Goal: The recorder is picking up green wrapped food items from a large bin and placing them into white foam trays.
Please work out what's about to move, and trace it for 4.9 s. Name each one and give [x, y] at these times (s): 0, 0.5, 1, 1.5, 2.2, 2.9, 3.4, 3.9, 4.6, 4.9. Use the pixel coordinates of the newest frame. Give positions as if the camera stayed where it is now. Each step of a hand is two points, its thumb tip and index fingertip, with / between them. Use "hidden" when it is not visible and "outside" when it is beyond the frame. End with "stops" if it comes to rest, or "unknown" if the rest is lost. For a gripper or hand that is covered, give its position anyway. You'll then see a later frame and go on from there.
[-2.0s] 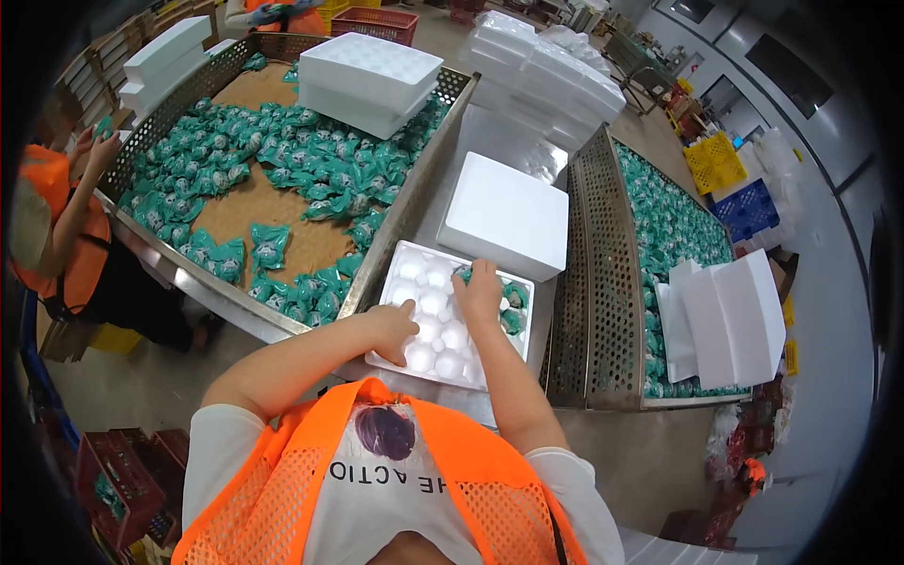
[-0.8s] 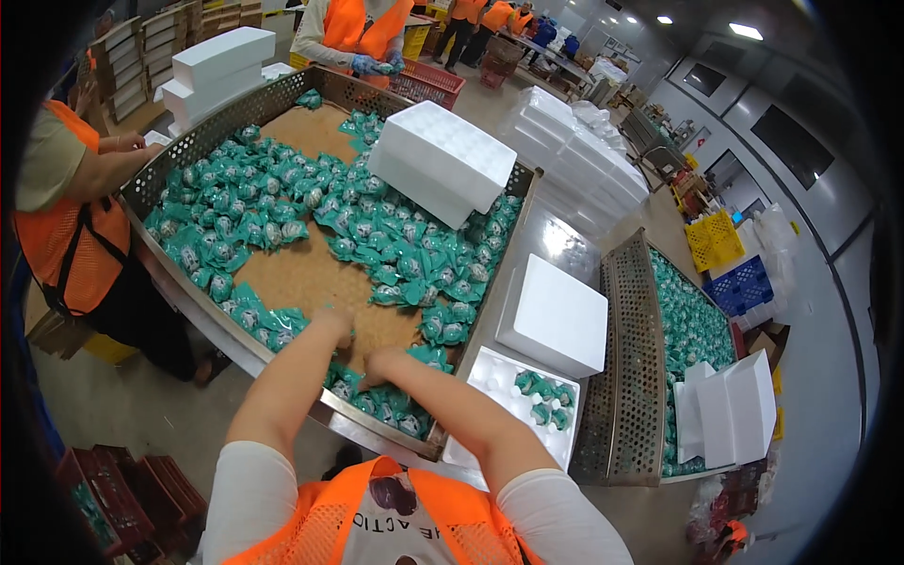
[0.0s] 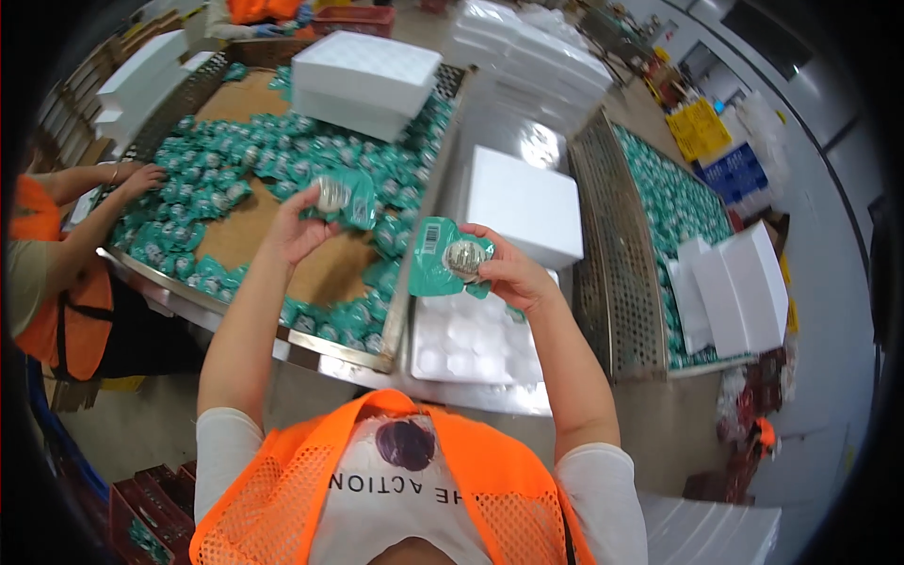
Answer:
green wrapped food packet: [343, 199] [512, 285] [511, 283] [516, 304] [469, 273] [466, 272] hidden hidden hidden [466, 277]
green wrapped food packet: [452, 257] [541, 334] stops
green wrapped food packet: hidden hidden hidden hidden hidden [386, 280] [377, 268] [367, 248] [475, 250] [496, 305]
green wrapped food packet: hidden hidden hidden hidden hidden hidden hidden [368, 287] [338, 252] [335, 263]
left hand: [313, 183]/[329, 183] [487, 261]/[493, 268] [485, 277]/[492, 268] [506, 314]/[511, 286] [399, 249]/[390, 208] [361, 322]/[380, 304] [340, 305]/[356, 288] [350, 313]/[373, 294] [333, 263]/[336, 250] [333, 266]/[336, 256]
right hand: [480, 269]/[463, 226] [547, 344]/[548, 328] [539, 344]/[546, 335] [532, 293]/[515, 296] [476, 272]/[485, 265] [470, 282]/[481, 277] [389, 279]/[382, 262] [368, 260]/[373, 242] [503, 257]/[485, 232] [502, 306]/[504, 292]

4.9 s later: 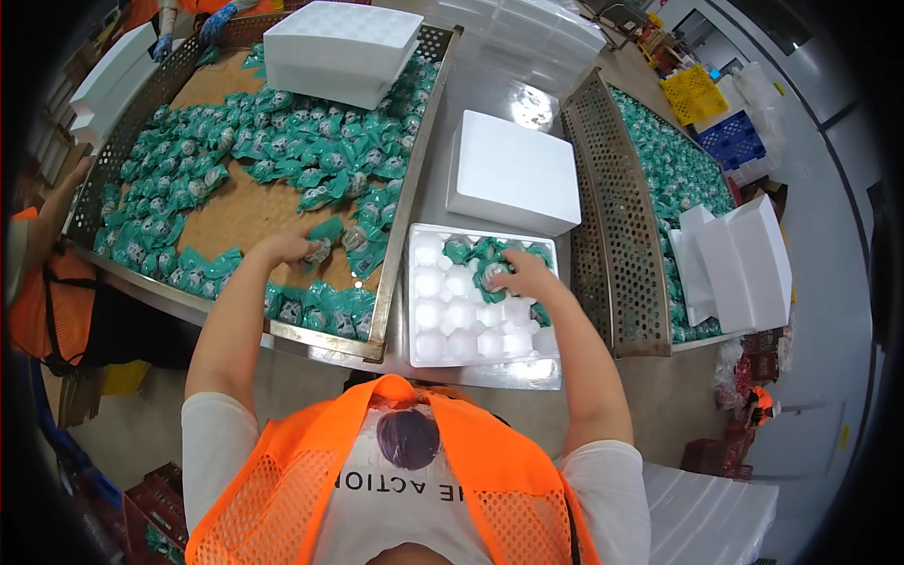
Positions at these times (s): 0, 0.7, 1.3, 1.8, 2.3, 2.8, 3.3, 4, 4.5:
green wrapped food packet: [321, 242] [339, 214] [433, 248] [429, 247] [439, 247] [438, 244] [431, 245] [417, 246] [417, 246]
green wrapped food packet: hidden hidden hidden hidden hidden hidden hidden [373, 247] [271, 204]
left hand: [319, 245]/[322, 235] [319, 221]/[332, 204] [415, 266]/[441, 218] [434, 233]/[429, 221] [427, 252]/[434, 239] [424, 253]/[429, 240] [434, 256]/[432, 253] [357, 253]/[358, 235] [270, 200]/[271, 201]
right hand: [498, 278]/[500, 263] [492, 290]/[493, 275] [461, 256]/[451, 234] [488, 278]/[493, 257] [485, 285]/[490, 260] [486, 283]/[491, 259] [487, 287]/[491, 262] [455, 240]/[448, 216] [365, 229]/[379, 205]

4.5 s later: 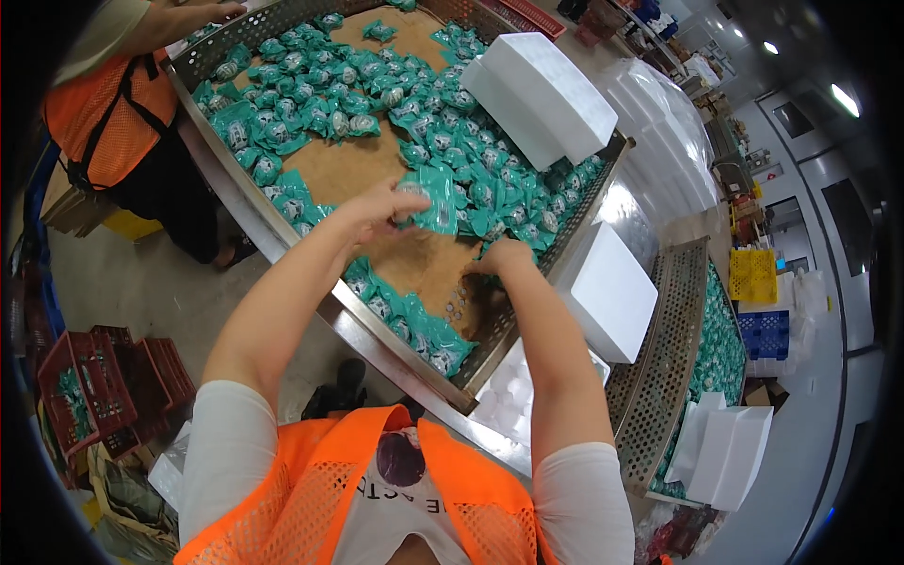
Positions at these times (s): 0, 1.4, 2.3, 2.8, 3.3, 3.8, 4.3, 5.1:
green wrapped food packet: [425, 201] [428, 180] [563, 328] [563, 349] [512, 338] [507, 339] [511, 344] [530, 361]
green wrapped food packet: [487, 251] [566, 358] [533, 360] hidden hidden hidden hidden [545, 378]
green wrapped food packet: hidden [423, 278] [423, 278] [423, 278] [423, 278] [423, 278] [421, 263] [499, 282]
left hand: [431, 198]/[422, 195] [427, 180]/[422, 171] [544, 324]/[553, 303] [559, 346]/[562, 320] [523, 348]/[538, 337] [445, 264]/[450, 247] [425, 272]/[429, 249] [466, 293]/[482, 256]
right hand: [476, 270]/[496, 256] [582, 359]/[577, 342] [524, 368]/[527, 355] [567, 370]/[561, 340] [501, 337]/[510, 317] [510, 345]/[514, 334] [511, 354]/[521, 336] [531, 294]/[521, 275]

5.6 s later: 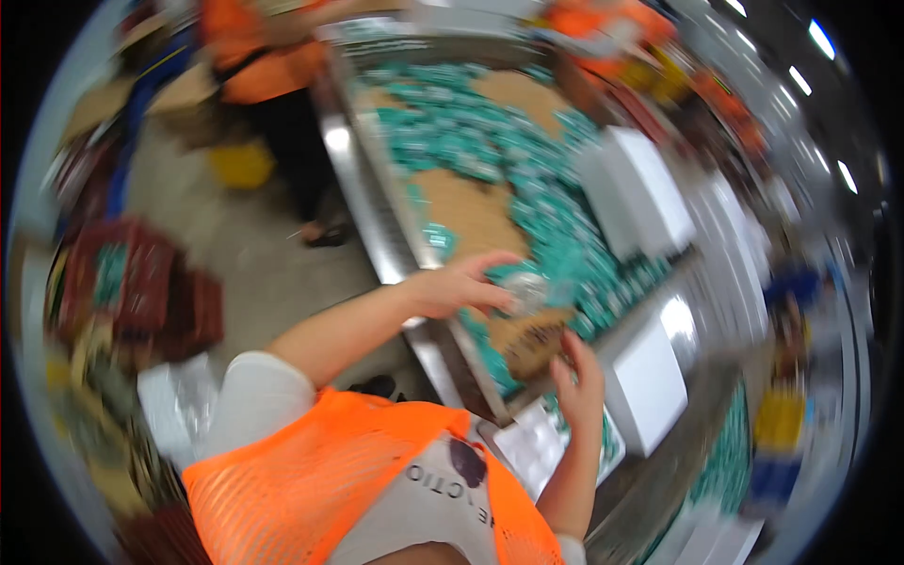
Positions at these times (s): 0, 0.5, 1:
green wrapped food packet: [520, 288] [267, 364] [166, 341]
left hand: [506, 301]/[518, 267] [258, 376]/[264, 364] [163, 346]/[166, 348]
right hand: [554, 365]/[568, 333] [495, 397]/[479, 352] [470, 350]/[489, 293]

